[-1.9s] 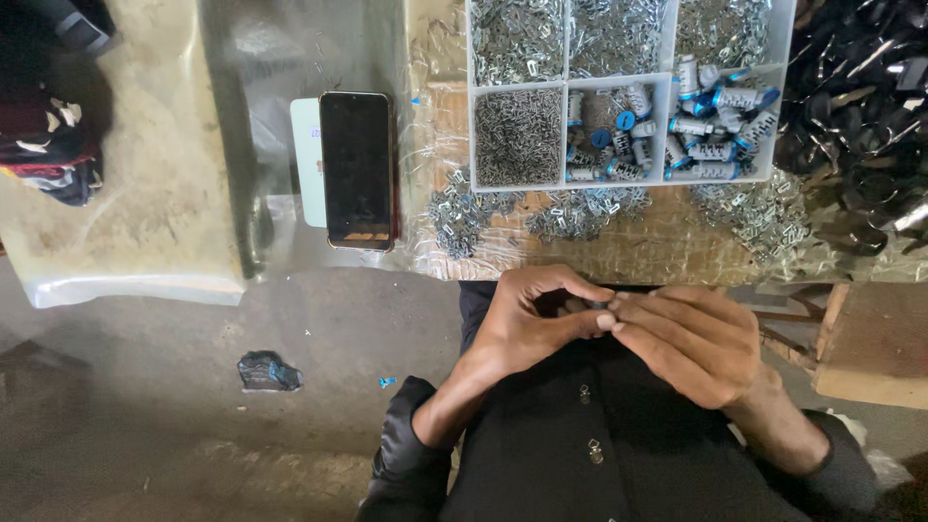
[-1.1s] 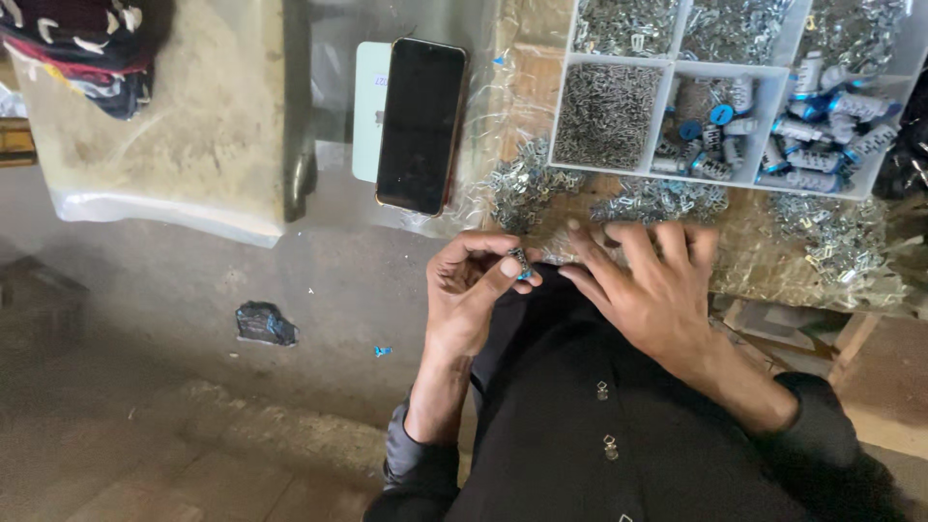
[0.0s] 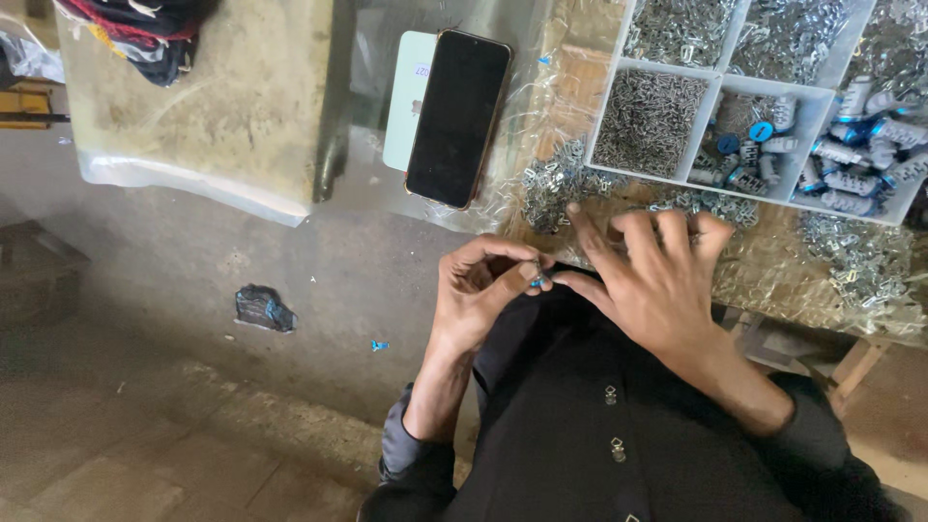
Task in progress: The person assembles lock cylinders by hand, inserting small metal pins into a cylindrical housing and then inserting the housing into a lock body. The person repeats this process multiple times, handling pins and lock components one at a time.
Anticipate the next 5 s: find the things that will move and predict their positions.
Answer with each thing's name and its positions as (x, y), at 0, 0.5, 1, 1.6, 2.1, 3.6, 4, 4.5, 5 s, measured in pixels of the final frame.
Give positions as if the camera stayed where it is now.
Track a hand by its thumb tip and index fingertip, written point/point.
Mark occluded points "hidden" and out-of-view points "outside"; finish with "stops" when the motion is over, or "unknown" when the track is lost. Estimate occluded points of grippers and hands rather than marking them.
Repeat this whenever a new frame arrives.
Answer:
grey lock cylinder with blue cap: (536, 273) (558, 270) (625, 286) (683, 301) (712, 332) (778, 352) hidden hidden hidden
black-headed keys on a ring: hidden hidden hidden hidden outside (838, 384) hidden hidden hidden
left hand: (532, 271)/(532, 255) (549, 266)/(551, 248) (619, 284)/(622, 262) (676, 303)/(685, 281) (708, 334)/(722, 314) (694, 361)/(701, 285) (698, 267)/(700, 224) (817, 119)/(839, 108) (666, 93)/(649, 72)
right hand: (564, 284)/(585, 219) (600, 284)/(600, 269) (660, 282)/(672, 274) (693, 316)/(725, 320) outside (915, 373)/(820, 335) outside outside (697, 145)/(733, 118)

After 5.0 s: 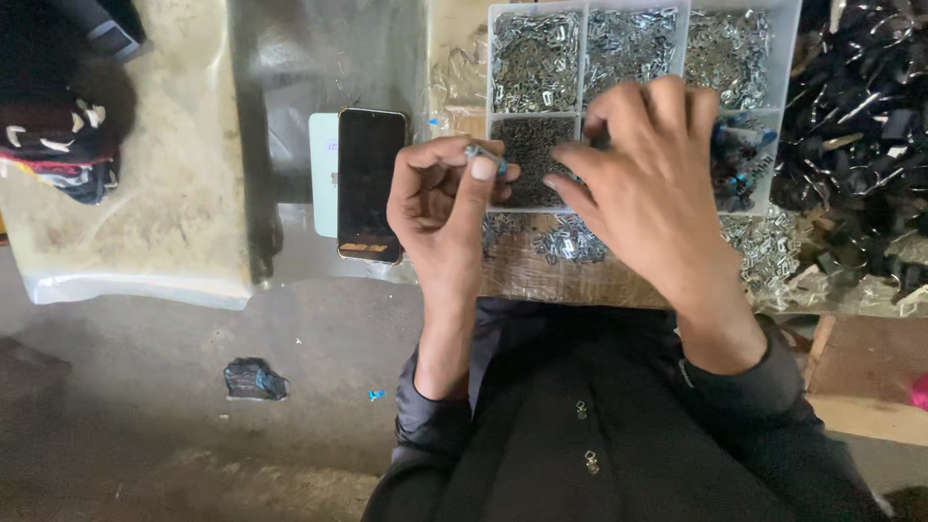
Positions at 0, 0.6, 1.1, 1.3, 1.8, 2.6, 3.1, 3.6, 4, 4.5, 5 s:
grey lock cylinder with blue cap: (486, 158) (489, 184) (504, 192) (509, 191) (521, 197) (525, 205) (527, 217) (527, 222) (532, 220) (521, 218) (515, 218)
left hand: (489, 162)/(473, 147) (478, 191)/(476, 162) (499, 200)/(492, 167) (501, 200)/(496, 167) (514, 207)/(509, 172) (518, 212)/(517, 179) (518, 219)/(521, 190) (520, 222)/(523, 193) (525, 231)/(526, 205) (516, 220)/(514, 192) (502, 223)/(501, 194)
right hand: (550, 188)/(573, 162) (526, 157)/(555, 159) (522, 177)/(539, 174) (524, 180)/(530, 181) (536, 178)/(548, 185) (542, 192)/(549, 192) (536, 208)/(551, 210) (540, 215)/(550, 215) (537, 217)/(557, 217) (532, 214)/(547, 221) (525, 215)/(530, 214)

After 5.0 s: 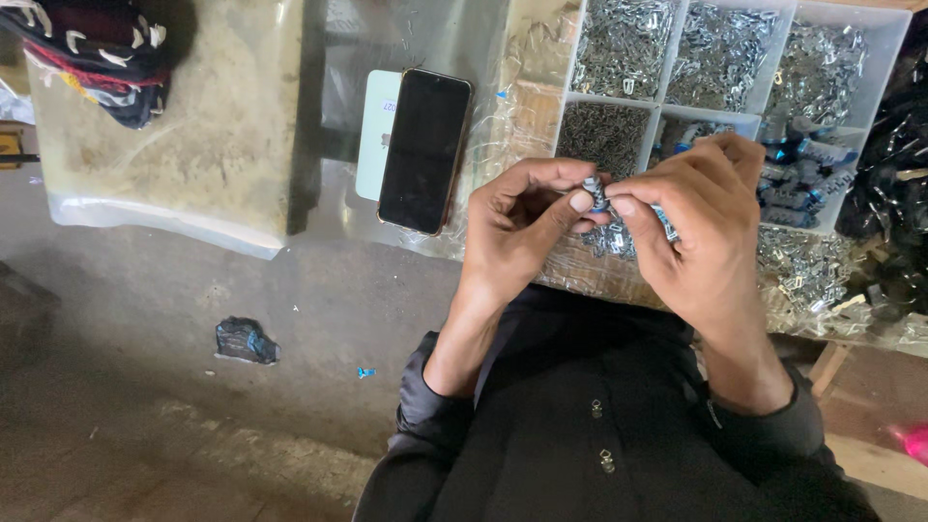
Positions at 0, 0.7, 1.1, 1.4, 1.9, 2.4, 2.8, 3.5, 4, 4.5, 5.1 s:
grey lock cylinder with blue cap: (596, 194) (602, 196) (598, 202) (535, 166) (575, 173) (596, 184) (599, 191) (607, 192) (584, 175) (657, 251) (653, 257)
left hand: (581, 198)/(586, 168) (592, 205)/(595, 180) (584, 207)/(589, 180) (523, 169)/(522, 146) (566, 176)/(566, 147) (586, 188)/(590, 154) (589, 197)/(596, 161) (596, 194)/(602, 164) (553, 171)/(571, 151) (630, 238)/(648, 225) (631, 248)/(643, 232)
right hand: (614, 191)/(620, 190) (611, 194)/(622, 196) (605, 204)/(636, 188) (588, 152)/(622, 142) (616, 148)/(628, 153) (608, 182)/(622, 180) (613, 188)/(627, 185) (626, 173)/(638, 179) outside (882, 334)/(906, 318) (706, 242)/(721, 229)

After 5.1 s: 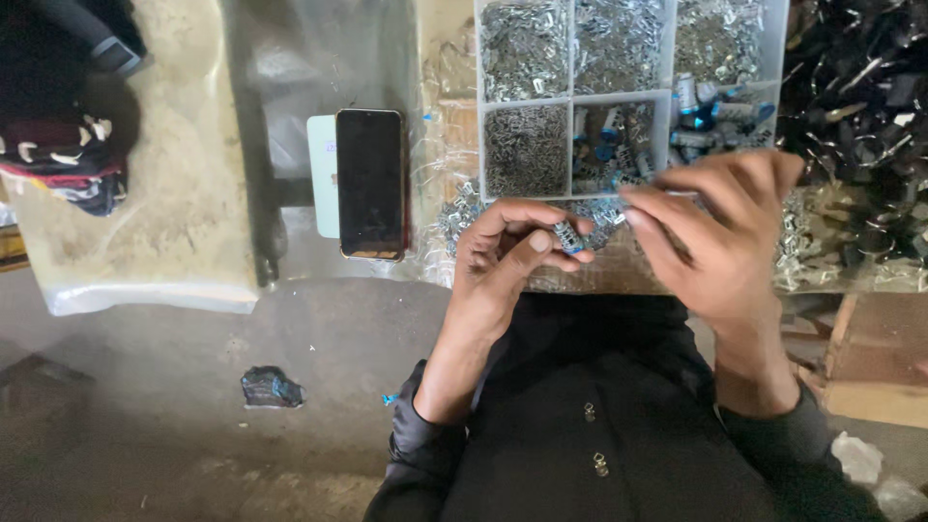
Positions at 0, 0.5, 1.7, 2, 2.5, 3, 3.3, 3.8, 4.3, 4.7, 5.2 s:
grey lock cylinder with blue cap: (568, 238) (461, 193) (502, 187) (503, 192) (512, 200) (571, 283) (639, 324) (646, 322) (661, 322) (655, 318) (638, 312)
left hand: (546, 234)/(555, 216) (457, 198)/(446, 172) (490, 192)/(490, 164) (492, 197)/(490, 167) (503, 205)/(502, 176) (561, 286)/(564, 264) (629, 323)/(633, 302) (639, 322)/(640, 302) (650, 324)/(657, 301) (654, 330)/(661, 307) (636, 314)/(641, 291)
right hand: (630, 212)/(639, 197) (513, 136)/(539, 131) (514, 181)/(526, 173) (521, 191)/(530, 184) (548, 195)/(553, 185) (773, 284)/(764, 274) (729, 291)/(752, 260) (716, 294)/(747, 265) (689, 324)/(700, 315) (669, 342)/(689, 342) (671, 299)/(688, 265)

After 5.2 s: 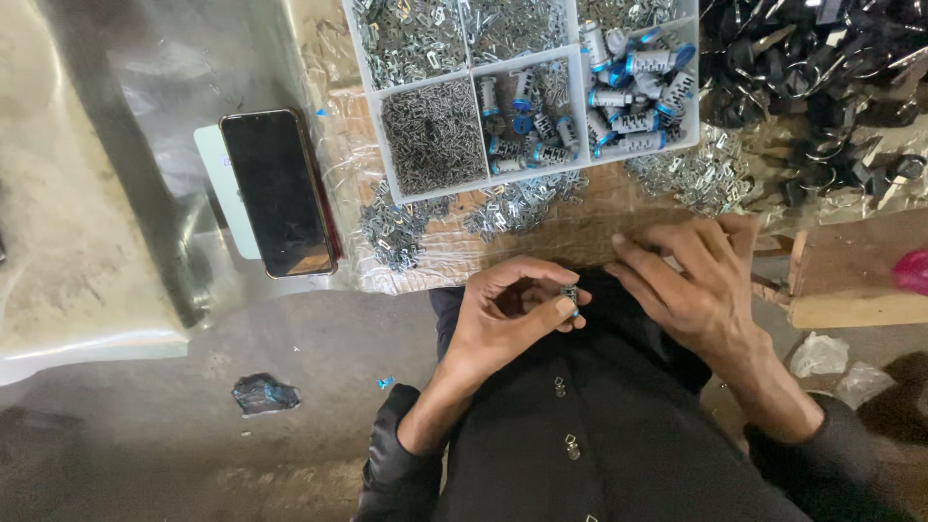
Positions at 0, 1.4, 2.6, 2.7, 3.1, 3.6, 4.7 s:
grey lock cylinder with blue cap: (570, 302) (572, 298) (534, 296) (537, 298) (543, 295) (538, 300) (394, 311)
left hand: (568, 305)/(571, 278) (567, 297)/(574, 275) (532, 297)/(534, 273) (535, 296)/(537, 272) (534, 297)/(540, 270) (541, 313)/(546, 289) (386, 314)/(383, 291)
right hand: (609, 274)/(619, 239) (613, 271)/(615, 267) (581, 275)/(576, 268) (576, 279)/(575, 275) (553, 292)/(562, 285) (554, 316)/(560, 304) (435, 294)/(429, 245)

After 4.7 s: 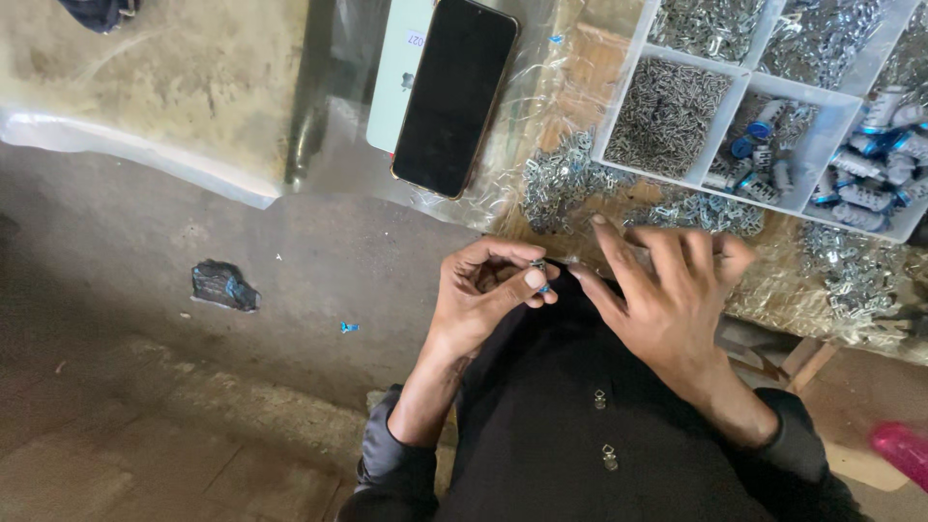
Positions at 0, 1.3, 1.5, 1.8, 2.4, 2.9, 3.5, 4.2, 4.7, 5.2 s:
grey lock cylinder with blue cap: (541, 277) (566, 285) (579, 291) (600, 302) (674, 382) (734, 348) (739, 355) (878, 346) hidden hidden
black-headed keys on a ring: hidden hidden hidden hidden hidden outside (785, 368) (926, 432) hidden hidden
left hand: (534, 276)/(536, 253) (566, 283)/(566, 262) (573, 288)/(577, 268) (596, 296)/(604, 279) (671, 376)/(683, 361) (722, 360)/(721, 338) (761, 378)/(770, 341) (715, 350)/(706, 313) (746, 289)/(773, 276) (877, 218)/outside
right hand: (576, 279)/(605, 231) (592, 288)/(609, 247) (608, 285)/(611, 277) (627, 302)/(634, 297) (698, 380)/(724, 340) outside (761, 351)/(749, 332) outside/(914, 368) outside outside

